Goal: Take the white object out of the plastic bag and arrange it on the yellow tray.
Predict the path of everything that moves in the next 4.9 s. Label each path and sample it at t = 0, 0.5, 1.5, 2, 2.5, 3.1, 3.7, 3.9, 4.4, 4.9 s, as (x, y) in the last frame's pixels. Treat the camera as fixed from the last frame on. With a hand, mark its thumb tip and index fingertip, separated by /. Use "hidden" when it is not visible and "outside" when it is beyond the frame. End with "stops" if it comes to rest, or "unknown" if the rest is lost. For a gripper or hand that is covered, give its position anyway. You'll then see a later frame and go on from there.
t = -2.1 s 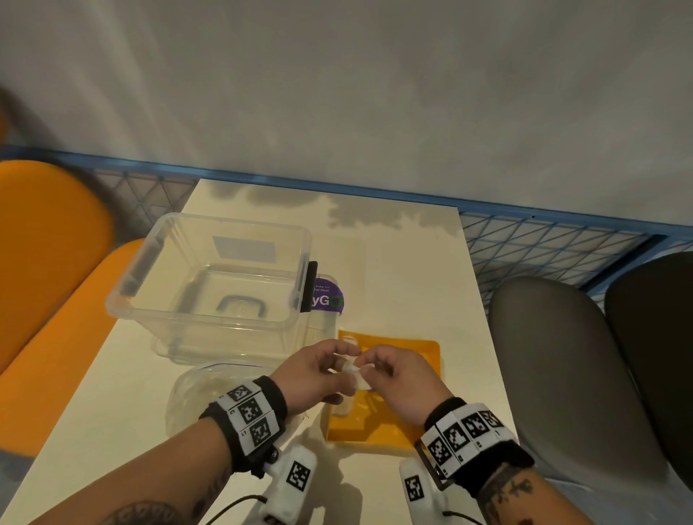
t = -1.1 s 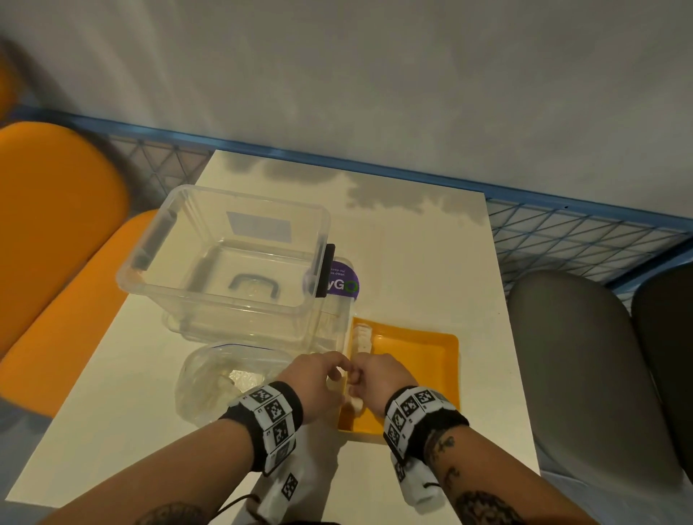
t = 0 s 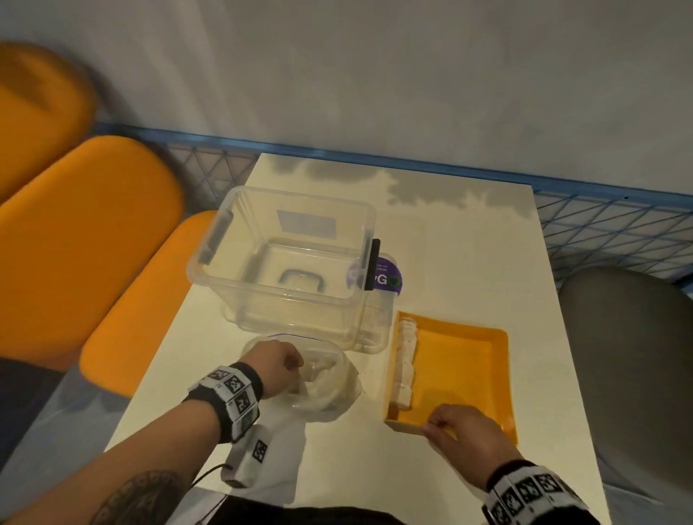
small white pouch: hidden (308, 375) (310, 363) (394, 362) (408, 353) (402, 404) stops
small white pouch: hidden hidden hidden hidden (385, 350) (382, 365) (381, 370) (381, 359) (412, 346) (435, 358)
left hand: (297, 373)/(302, 366) (304, 384)/(296, 386) (313, 362)/(297, 365) (394, 327)/(399, 345) (415, 359)/(407, 360) (399, 379)/(391, 366) (395, 381)/(390, 372) (398, 369)/(389, 360) (419, 369)/(416, 318) (403, 344)/(404, 330)
right hand: (422, 424)/(430, 431) (422, 422)/(423, 425) (421, 423)/(423, 424) (387, 379)/(389, 347) (416, 340)/(412, 340) (402, 396)/(405, 399) (396, 386)/(399, 386) (402, 374)/(403, 366) (423, 342)/(424, 346) (440, 353)/(440, 352)

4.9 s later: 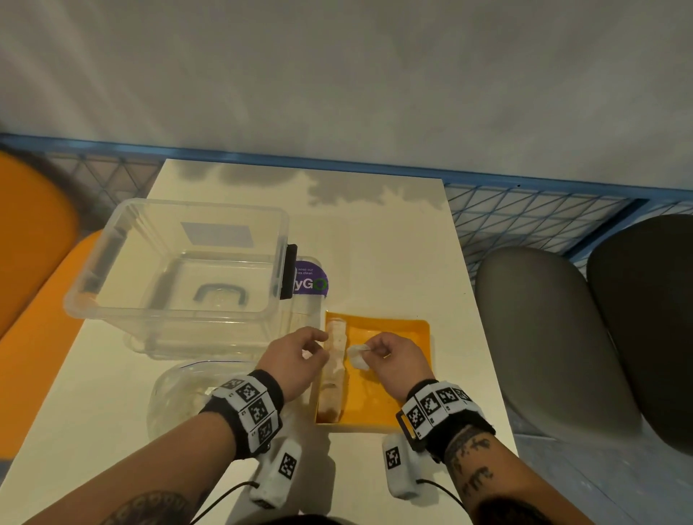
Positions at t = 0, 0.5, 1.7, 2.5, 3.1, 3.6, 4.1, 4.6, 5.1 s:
small white pouch: (358, 357) (356, 335) stops
small white pouch: hidden hidden hidden hidden hidden hidden (277, 355) (342, 331) (336, 342)
left hand: (326, 349)/(328, 334) (331, 367)/(323, 344) (325, 361)/(320, 348) (254, 406)/(252, 386) (257, 404)/(264, 388) (235, 387)/(244, 389) (276, 367)/(283, 366) (301, 348)/(313, 345) (328, 331)/(327, 334)
right hand: (364, 352)/(365, 350) (358, 329)/(361, 331) (363, 333)/(368, 334) (350, 417)/(353, 422) (350, 417)/(352, 422) (350, 417)/(353, 422) (339, 406)/(343, 409) (349, 339)/(349, 338) (339, 358)/(340, 355)

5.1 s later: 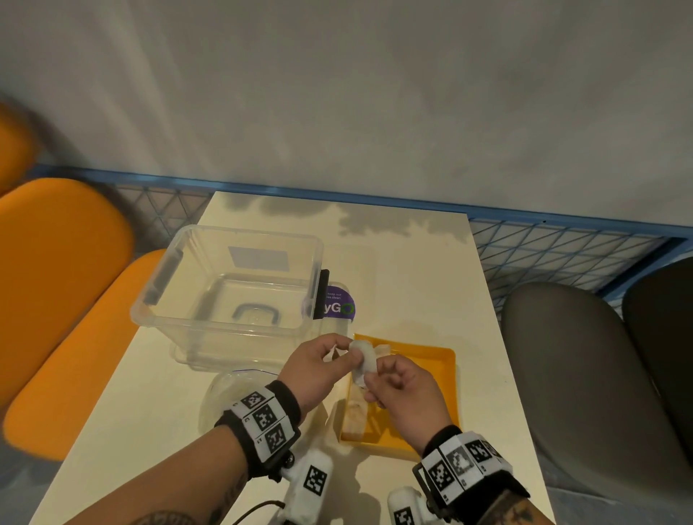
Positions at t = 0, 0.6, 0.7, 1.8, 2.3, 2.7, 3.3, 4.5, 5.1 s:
small white pouch: (364, 360) (371, 364) (362, 375) (379, 364) (378, 364) (379, 362) hidden hidden hidden
small white pouch: hidden hidden hidden (338, 388) (338, 388) (338, 387) (356, 371) (378, 375) (376, 371)
left hand: (357, 350)/(357, 352) (368, 375)/(364, 351) (380, 384)/(380, 369) (355, 395)/(346, 377) (355, 394)/(345, 378) (356, 395)/(344, 375) (378, 391)/(361, 350) (356, 398)/(360, 369) (357, 398)/(359, 369)
right hand: (366, 375)/(368, 373) (380, 364)/(376, 363) (373, 373)/(364, 372) (382, 350)/(380, 351) (382, 348)/(381, 350) (380, 360)/(392, 362) (359, 349)/(363, 367) (384, 361)/(385, 362) (378, 378)/(381, 376)

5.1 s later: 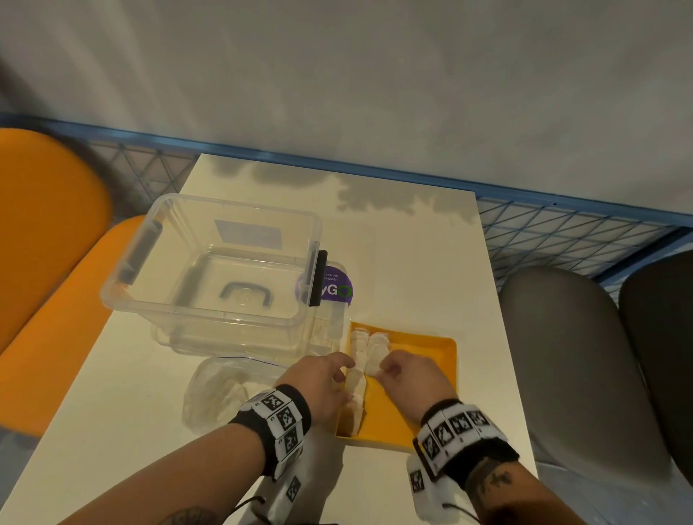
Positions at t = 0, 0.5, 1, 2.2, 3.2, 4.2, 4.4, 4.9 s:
small white pouch: hidden hidden hidden (265, 394) (369, 377) (378, 382) stops
small white pouch: hidden hidden hidden hidden (345, 354) (324, 357) (321, 357) (335, 361)
left hand: (354, 391)/(356, 359) (265, 382)/(271, 387) (273, 412)/(281, 395) (271, 384)/(272, 386) (368, 372)/(365, 366) (329, 360)/(336, 364) (329, 365)/(330, 357) (342, 365)/(345, 364)
right hand: (376, 370)/(379, 367) (373, 440)/(367, 444) (382, 451)/(367, 431) (376, 447)/(367, 437) (377, 361)/(379, 364) (383, 366)/(378, 365) (379, 366)/(376, 364) (369, 347)/(368, 340)

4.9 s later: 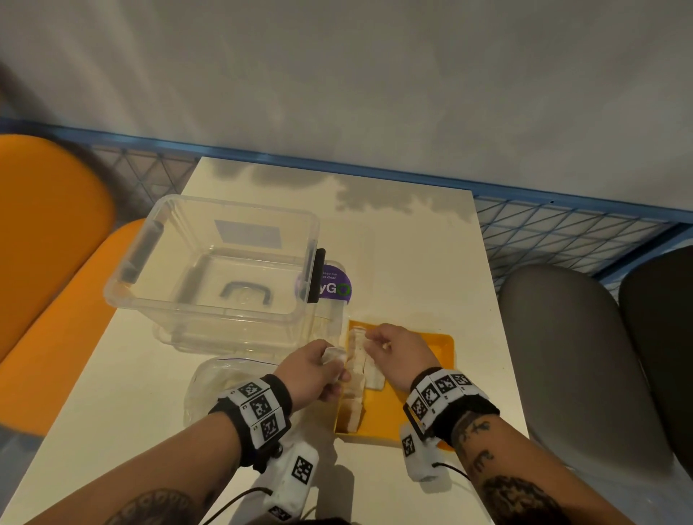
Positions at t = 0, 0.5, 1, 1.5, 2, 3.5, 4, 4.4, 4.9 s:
small white pouch: (334, 356) (354, 369) (382, 422) (376, 393) (373, 392) (373, 392) hidden hidden hidden
small white pouch: hidden hidden hidden hidden hidden (280, 369) (351, 364) (369, 340) (371, 366)
small white pouch: hidden hidden hidden hidden hidden (269, 359) (324, 349) (334, 348) (334, 357)
left hand: (340, 360)/(343, 360) (356, 374)/(357, 374) (349, 386)/(352, 358) (351, 389)/(353, 357) (323, 369)/(331, 358) (284, 373)/(281, 363) (351, 354)/(345, 361) (365, 360)/(359, 353) (356, 369)/(350, 369)
right hand: (367, 343)/(366, 336) (363, 359)/(359, 357) (381, 405)/(378, 405) (374, 370)/(376, 370) (374, 362)/(378, 355) (366, 434)/(369, 436) (346, 364)/(352, 370) (368, 342)/(368, 357) (374, 347)/(376, 349)

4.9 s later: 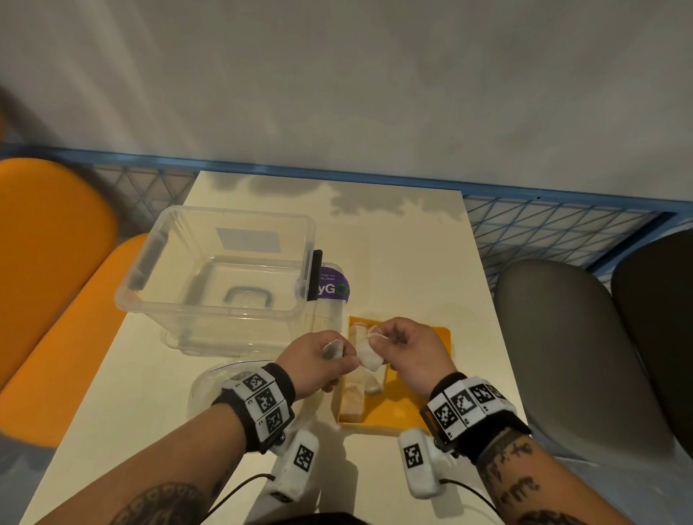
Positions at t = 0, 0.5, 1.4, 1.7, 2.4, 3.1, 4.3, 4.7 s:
small white pouch: (369, 353) (378, 410) (374, 394) (374, 394) hidden hidden hidden hidden
small white pouch: (335, 349) (310, 352) (328, 351) (348, 356) (376, 414) (373, 410) stops
left hand: (356, 359)/(350, 359) (318, 367)/(321, 358) (334, 366)/(330, 348) (346, 370)/(345, 351) (345, 393)/(352, 363) (345, 393)/(352, 361) (295, 411)/(291, 382) (286, 388)/(284, 393)
right hand: (371, 338)/(374, 339) (377, 401)/(375, 399) (361, 346)/(366, 344) (349, 342)/(350, 344) (377, 405)/(374, 405) (377, 392)/(374, 386) (372, 409)/(384, 430) (373, 409)/(384, 433)

